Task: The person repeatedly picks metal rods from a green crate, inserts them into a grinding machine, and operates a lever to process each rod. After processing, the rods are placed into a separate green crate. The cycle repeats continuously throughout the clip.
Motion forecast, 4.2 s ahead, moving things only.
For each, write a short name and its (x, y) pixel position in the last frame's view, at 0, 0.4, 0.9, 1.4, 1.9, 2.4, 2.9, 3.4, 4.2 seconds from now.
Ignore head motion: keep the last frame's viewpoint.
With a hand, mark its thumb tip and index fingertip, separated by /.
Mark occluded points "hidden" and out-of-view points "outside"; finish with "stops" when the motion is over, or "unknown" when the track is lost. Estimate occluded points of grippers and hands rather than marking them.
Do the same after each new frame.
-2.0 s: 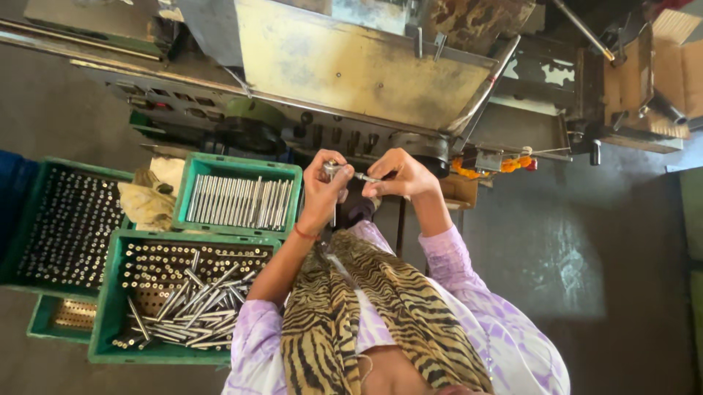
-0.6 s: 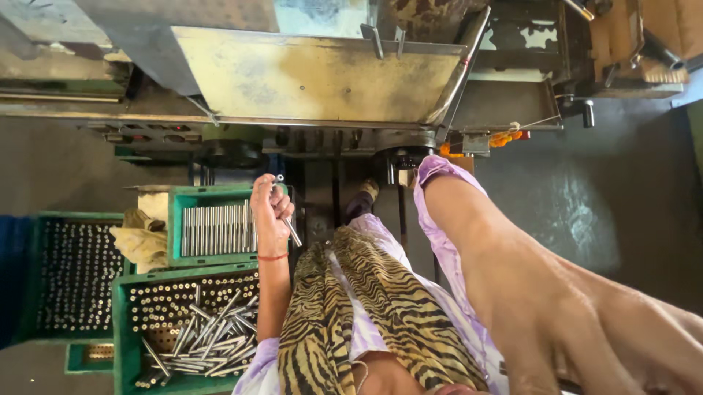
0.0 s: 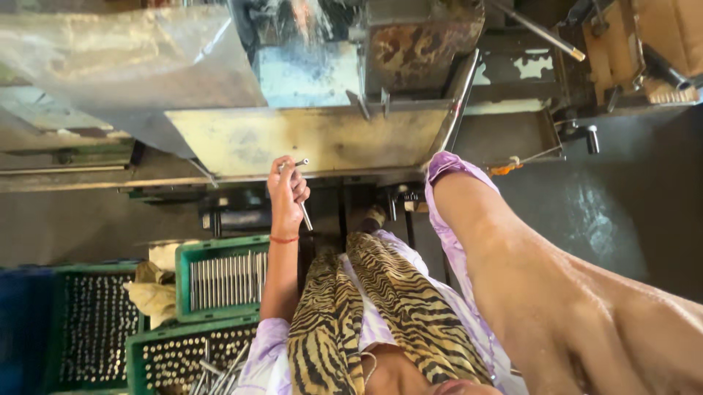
long steel machine lever: (538, 30) (538, 30) (524, 41) (524, 42) (524, 38) (523, 41) (524, 33) (525, 30) (525, 22)
steel rod: (304, 213) (325, 132) (318, 48) (317, 49) (318, 50) (315, 43) (318, 25) (317, 12) (299, 9)
steel rod: hidden outside outside outside (297, 0) (294, 0) outside (309, 9) (293, 10)
metal drive dog clamp: (290, 166) (318, 78) hidden hidden hidden hidden (296, 1) (287, 3) (270, 12)
metal drive dog clamp: hidden outside outside (269, 4) outside (269, 2) outside outside (261, 14)
left hand: (291, 162)/(291, 163) (330, 74)/(329, 75) outside/(290, 0) outside (297, 5)/(290, 1) (297, 3)/outside outside outside outside/(264, 1)
right hand: outside (539, 157)/(540, 157) (566, 31)/(563, 51) (575, 35)/(568, 58) (576, 35)/(570, 57) (574, 44)/(569, 65) (584, 34)/(577, 56) (588, 32)/(579, 56) (568, 53)/(575, 53)

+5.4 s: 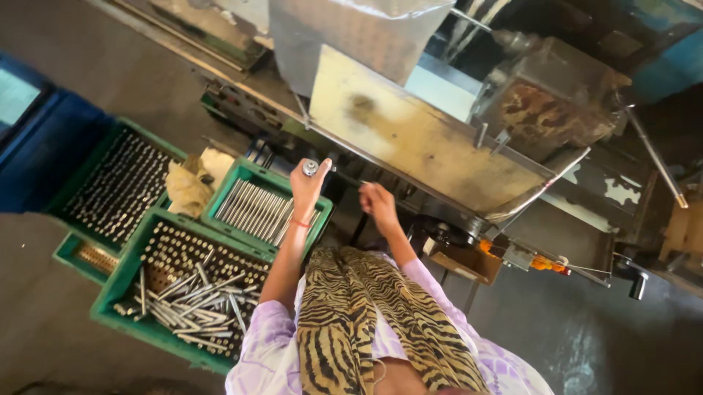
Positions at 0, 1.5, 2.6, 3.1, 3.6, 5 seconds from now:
steel rod: (311, 176) (288, 214) hidden hidden hidden hidden
steel rod: hidden hidden hidden (304, 232) (316, 223) (340, 239)
metal drive dog clamp: (311, 168) (350, 174) (355, 219) (313, 213) (324, 211) (345, 230)
small metal wrench key: (362, 184) (382, 187) (380, 228) (348, 219) (358, 223) (375, 243)
left hand: (327, 158)/(317, 171) (296, 226)/(300, 219) (273, 256)/(270, 257) (301, 221)/(300, 202) (330, 221)/(323, 200) (363, 235)/(355, 224)
right hand: (368, 182)/(361, 189) (374, 182)/(374, 178) (371, 227)/(373, 221) (341, 219)/(338, 211) (353, 222)/(349, 214) (375, 246)/(375, 237)

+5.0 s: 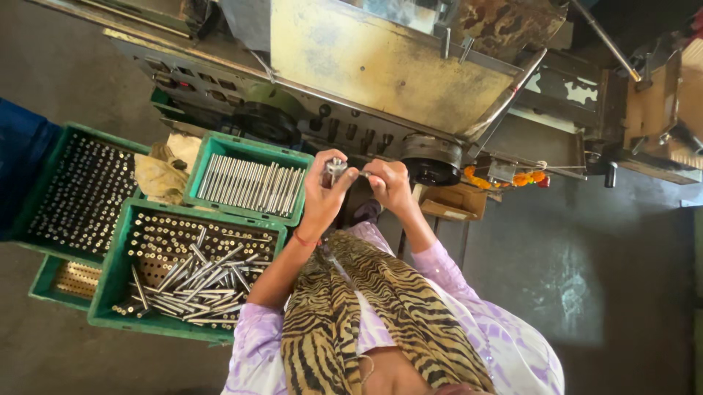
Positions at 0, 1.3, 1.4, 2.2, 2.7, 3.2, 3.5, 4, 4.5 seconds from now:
long steel machine lever: (606, 41) (606, 41) (606, 41) (606, 41) (606, 41) (590, 45) (585, 55) stops
steel rod: (332, 177) (330, 178) (331, 178) (287, 165) (361, 64) (406, 9) (398, 8) (399, 8) (399, 1)
metal drive dog clamp: (335, 167) (334, 166) (334, 166) (291, 159) (368, 58) hidden hidden hidden hidden
small metal wrench key: (367, 174) (369, 184) (368, 181) (396, 156) (540, 58) hidden hidden hidden hidden
left hand: (353, 168)/(344, 158) (353, 176)/(344, 161) (352, 173)/(344, 159) (300, 160)/(291, 154) (377, 68)/(369, 59) outside outside outside outside
right hand: (367, 176)/(365, 171) (373, 198)/(373, 197) (370, 194)/(369, 193) (388, 160)/(398, 162) (527, 61)/(528, 75) (625, 54)/(624, 74) (625, 65)/(613, 85) (628, 70)/(616, 92) (625, 76)/(614, 96)

